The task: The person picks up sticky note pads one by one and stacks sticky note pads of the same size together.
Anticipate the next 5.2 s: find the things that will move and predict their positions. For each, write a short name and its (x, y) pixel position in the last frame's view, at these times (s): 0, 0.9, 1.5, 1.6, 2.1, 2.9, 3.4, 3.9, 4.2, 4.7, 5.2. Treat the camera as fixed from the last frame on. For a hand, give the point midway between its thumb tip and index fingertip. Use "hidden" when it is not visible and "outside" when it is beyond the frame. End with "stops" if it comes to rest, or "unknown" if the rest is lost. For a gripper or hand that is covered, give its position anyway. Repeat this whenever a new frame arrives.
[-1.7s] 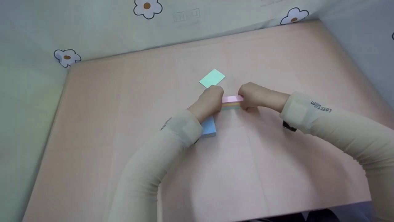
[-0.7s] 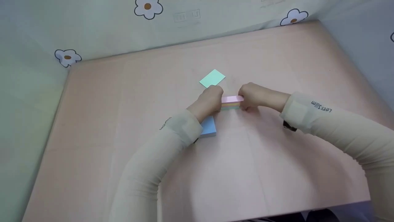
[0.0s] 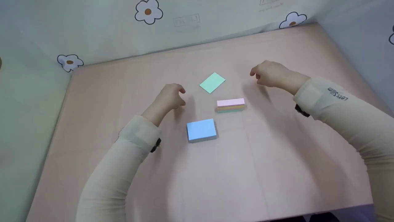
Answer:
green sticky note pad: (212, 83) (212, 82) (212, 83) (213, 83) (217, 83) (216, 84) (218, 85) (221, 88) (219, 89) (217, 92) (215, 93)
left hand: (183, 100) (168, 107) (168, 108) (168, 108) (169, 107) (170, 106) (170, 107) (170, 108) (171, 109) (174, 107) (178, 105)
right hand: (253, 81) (218, 82) (214, 84) (215, 84) (217, 85) (216, 85) (216, 86) (214, 85) (215, 89) (219, 96) (216, 92)

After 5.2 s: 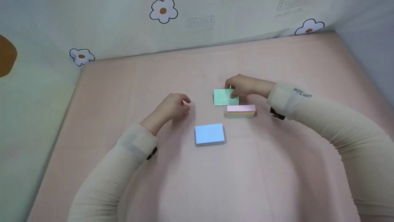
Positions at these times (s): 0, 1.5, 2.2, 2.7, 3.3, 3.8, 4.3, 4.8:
green sticky note pad: (226, 97) (206, 112) (210, 120) (210, 132) stops
left hand: (187, 107) (195, 116) (198, 125) (200, 136) stops
right hand: (226, 96) (210, 104) (213, 103) (214, 104) (214, 128) (218, 136) stops

